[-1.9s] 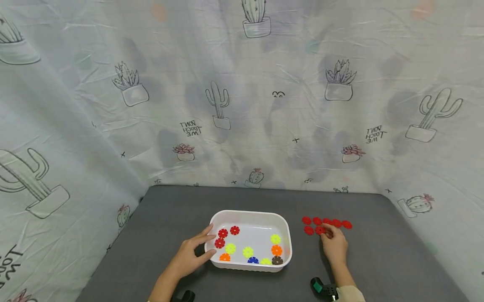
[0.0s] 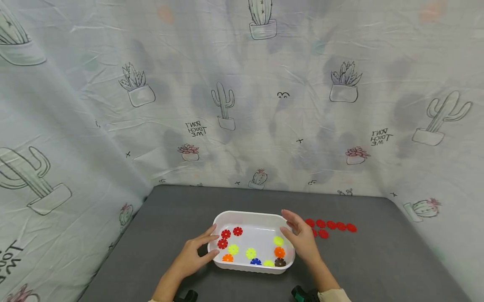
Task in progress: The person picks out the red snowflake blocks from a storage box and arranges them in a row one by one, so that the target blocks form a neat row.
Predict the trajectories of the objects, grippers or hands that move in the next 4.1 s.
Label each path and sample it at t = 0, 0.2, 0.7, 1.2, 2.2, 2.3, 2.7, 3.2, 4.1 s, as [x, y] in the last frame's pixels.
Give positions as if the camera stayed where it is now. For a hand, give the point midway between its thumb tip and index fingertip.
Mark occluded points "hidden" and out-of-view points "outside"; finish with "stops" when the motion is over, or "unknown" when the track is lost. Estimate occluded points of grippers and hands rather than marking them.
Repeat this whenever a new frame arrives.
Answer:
right hand: [279, 221] [263, 220] [231, 216] [232, 218] [235, 237] [235, 237] [234, 241] [231, 244] [230, 236]

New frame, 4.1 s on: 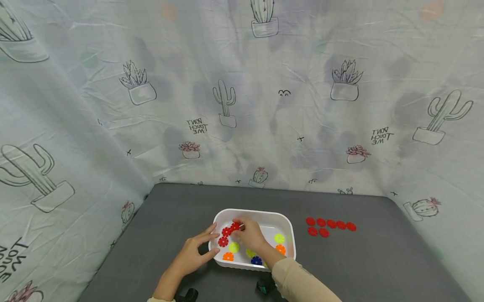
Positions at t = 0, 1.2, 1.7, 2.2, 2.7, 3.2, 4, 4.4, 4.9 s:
red snowflake block: [235, 226] [263, 218] [294, 215] [330, 221] [338, 227] [336, 231] stops
right hand: [230, 229] [261, 220] [293, 217] [329, 223] [339, 229] [338, 233] [343, 234] [342, 232] [327, 224]

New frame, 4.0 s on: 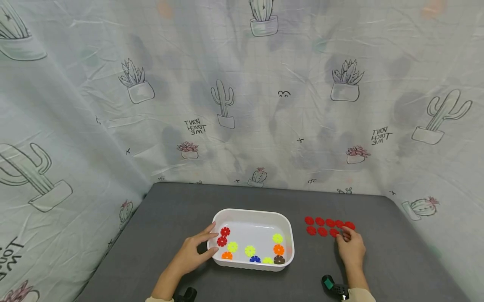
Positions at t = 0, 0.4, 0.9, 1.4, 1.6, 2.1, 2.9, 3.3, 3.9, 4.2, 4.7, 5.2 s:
right hand: [342, 233] [340, 232] [326, 223] [296, 220] [279, 220] [241, 217] [222, 222] [223, 227] [222, 233] stops

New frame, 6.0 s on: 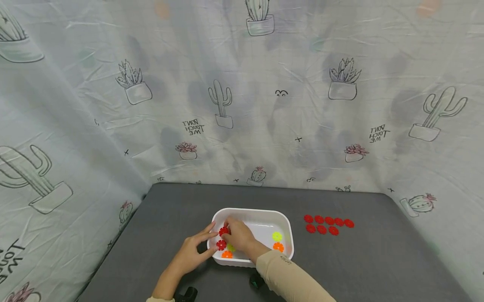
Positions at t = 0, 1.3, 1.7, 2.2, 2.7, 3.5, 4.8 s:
red snowflake block: [224, 232] [227, 218] [249, 216] [293, 215] [331, 217] [344, 225] [343, 228]
right hand: [221, 235] [228, 220] [250, 218] [295, 219] [334, 220] [347, 229] [350, 228]

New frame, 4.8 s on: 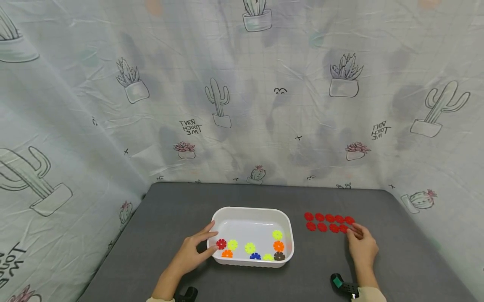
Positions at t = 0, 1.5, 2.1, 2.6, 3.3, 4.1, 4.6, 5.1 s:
red snowflake block: [221, 244] [221, 244] [221, 244] [221, 244] [220, 243] [224, 236] [224, 229] [235, 221]
right hand: [351, 228] [248, 218] [219, 221] [216, 239] [216, 247] [219, 241] [222, 231] [234, 222]

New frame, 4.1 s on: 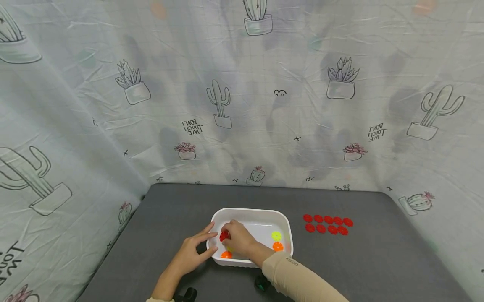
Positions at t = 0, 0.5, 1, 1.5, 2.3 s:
red snowflake block: [224, 236] [224, 228] [236, 220] [283, 208] [347, 222]
right hand: [218, 240] [222, 230] [235, 222] [281, 210] [348, 224]

